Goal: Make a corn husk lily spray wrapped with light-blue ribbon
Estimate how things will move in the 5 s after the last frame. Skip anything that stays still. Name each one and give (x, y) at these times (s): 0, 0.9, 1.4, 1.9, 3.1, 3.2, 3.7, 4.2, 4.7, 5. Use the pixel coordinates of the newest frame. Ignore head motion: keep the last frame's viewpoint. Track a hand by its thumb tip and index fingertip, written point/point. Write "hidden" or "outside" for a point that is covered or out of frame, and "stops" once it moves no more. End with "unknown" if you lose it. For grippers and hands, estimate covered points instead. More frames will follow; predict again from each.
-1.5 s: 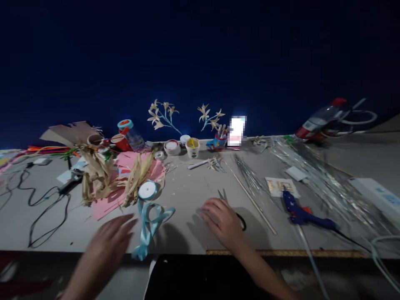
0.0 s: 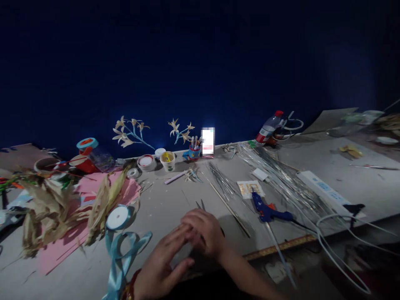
corn husk lily with blue stem: (229, 151) (229, 151) (227, 149) (232, 139) (171, 198) stops
corn husk lily with blue stem: (229, 151) (229, 151) (227, 149) (232, 139) (193, 197) (190, 198) (195, 195) (191, 197) (207, 192) (199, 194)
corn husk lily with blue stem: (229, 151) (229, 151) (227, 149) (232, 139) (194, 197) (191, 198) (196, 196) (193, 197) (208, 192) (200, 195)
left hand: (187, 259)/(198, 237) (170, 243)/(176, 235) unknown
right hand: (183, 236)/(178, 224) (217, 207)/(213, 202) (226, 146)/(226, 142) (230, 142)/(230, 136) (188, 202)/(193, 192) (186, 204)/(191, 193) (186, 201)/(193, 193) (187, 201)/(196, 194) (199, 195)/(207, 188) (192, 202)/(199, 190)

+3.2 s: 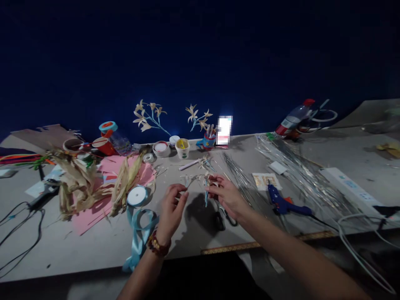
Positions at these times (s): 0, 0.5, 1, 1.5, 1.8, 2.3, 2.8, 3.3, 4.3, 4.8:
corn husk lily with blue stem: (208, 182) (217, 180) (213, 182) (227, 179) (219, 181) (203, 191) (188, 191) (189, 204) (176, 194) (158, 189)
corn husk lily with blue stem: (211, 182) (219, 181) (216, 181) (229, 178) (221, 181) (208, 191) (211, 199) (208, 202) (186, 190) (183, 188)
left hand: (188, 192)/(189, 188) (202, 197)/(203, 202) (201, 199)/(202, 201) (157, 190)/(160, 202) (156, 189)/(161, 184) (198, 204)/(198, 206) (195, 204)/(195, 203) (197, 208)/(197, 208) (185, 199)/(185, 198) (166, 192)/(164, 192)
right hand: (206, 187)/(210, 178) (205, 184)/(212, 178) (208, 185)/(216, 179) (219, 180)/(226, 174) (211, 186)/(218, 176) (200, 198)/(203, 185) (204, 201)/(208, 183) (206, 207)/(209, 188) (205, 206)/(205, 201) (276, 242)/(275, 240)

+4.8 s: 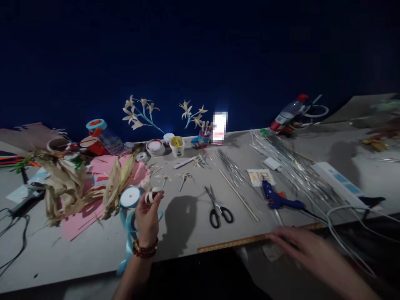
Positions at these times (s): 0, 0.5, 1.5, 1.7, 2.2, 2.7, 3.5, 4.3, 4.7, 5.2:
corn husk lily with blue stem: (186, 178) (182, 182) (184, 187) stops
corn husk lily with blue stem: (150, 192) (163, 195) (195, 204) (197, 210) (195, 209) (198, 213) (203, 218) (197, 219) (187, 220) (182, 210)
corn husk lily with blue stem: (165, 177) (165, 177) (165, 177) (165, 177) (165, 177) (165, 177) (165, 177) (165, 177) (165, 177) (171, 185)
right hand: (270, 238)/(269, 236) (182, 175)/(182, 176) (201, 216)/(201, 205) (206, 224)/(204, 219) (207, 225)/(199, 227) (218, 225)/(215, 223) (200, 219)/(207, 221) (207, 215)/(205, 214) (215, 210)/(220, 215) (221, 215)/(216, 209)

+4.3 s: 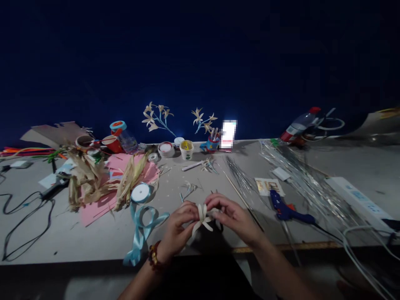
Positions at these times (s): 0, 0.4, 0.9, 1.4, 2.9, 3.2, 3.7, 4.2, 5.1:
corn husk lily with blue stem: (202, 218) (192, 219) (188, 210) stops
corn husk lily with blue stem: (207, 166) (207, 166) (207, 166) (207, 166) (191, 173) stops
left hand: (200, 223)/(203, 225) (189, 219)/(192, 222) (175, 185)/(175, 186) (177, 183)/(177, 183) (178, 218)/(182, 221) (176, 217)/(177, 219) (187, 221)/(190, 222) (182, 223)/(184, 223) (184, 225)/(184, 222)
right hand: (213, 212)/(211, 212) (220, 209)/(224, 216) (225, 219)/(221, 213) (229, 212)/(226, 208) (195, 174)/(197, 173) (216, 174)/(214, 174) (201, 189)/(204, 187) (221, 186)/(224, 184) (215, 186)/(216, 180)

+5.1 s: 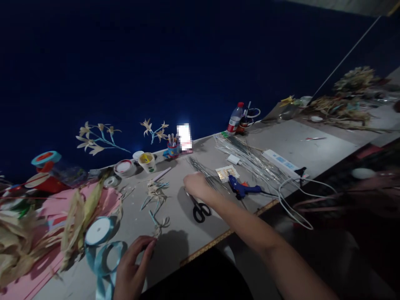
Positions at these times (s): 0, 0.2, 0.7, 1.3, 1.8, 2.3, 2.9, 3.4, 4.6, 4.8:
thin metal wire: hidden hidden hidden hidden (199, 164) (204, 158) (176, 191) (162, 220) (137, 228) (132, 230)
left hand: (154, 247)/(155, 243) (156, 245)/(158, 242) (157, 243)/(160, 241) (157, 243)/(160, 242) (158, 247)/(160, 244) (160, 245)/(162, 243) (175, 207)/(177, 197) (162, 228)/(166, 227) (138, 231)/(137, 234) (132, 238)/(132, 241)
right hand: (183, 190)/(183, 184) (197, 180)/(197, 178) (201, 183)/(203, 183) (207, 165)/(209, 163) (198, 162)/(199, 161) (198, 152)/(199, 152) (170, 177)/(169, 174) (164, 205)/(169, 205) (167, 187)/(166, 187) (163, 185)/(161, 186)

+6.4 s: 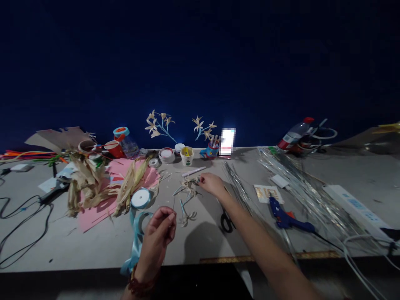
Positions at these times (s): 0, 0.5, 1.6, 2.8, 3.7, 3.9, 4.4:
corn husk lily with blue stem: (192, 182) (212, 181) (220, 186) (217, 186) (225, 188) (227, 190) (230, 190)
thin metal wire: (174, 208) (195, 203) (207, 209) (207, 209) (210, 213) (211, 215) (212, 215)
left hand: (174, 212)/(171, 215) (195, 208)/(196, 203) (207, 211)/(209, 207) (206, 211)/(213, 220) (209, 212)/(209, 213) (210, 213)/(210, 216) (212, 212)/(212, 218)
right hand: (199, 182)/(201, 183) (210, 185)/(212, 188) (214, 194)/(217, 195) (209, 205)/(211, 204) (213, 205)/(214, 206) (215, 207)/(215, 208) (217, 206)/(217, 205)

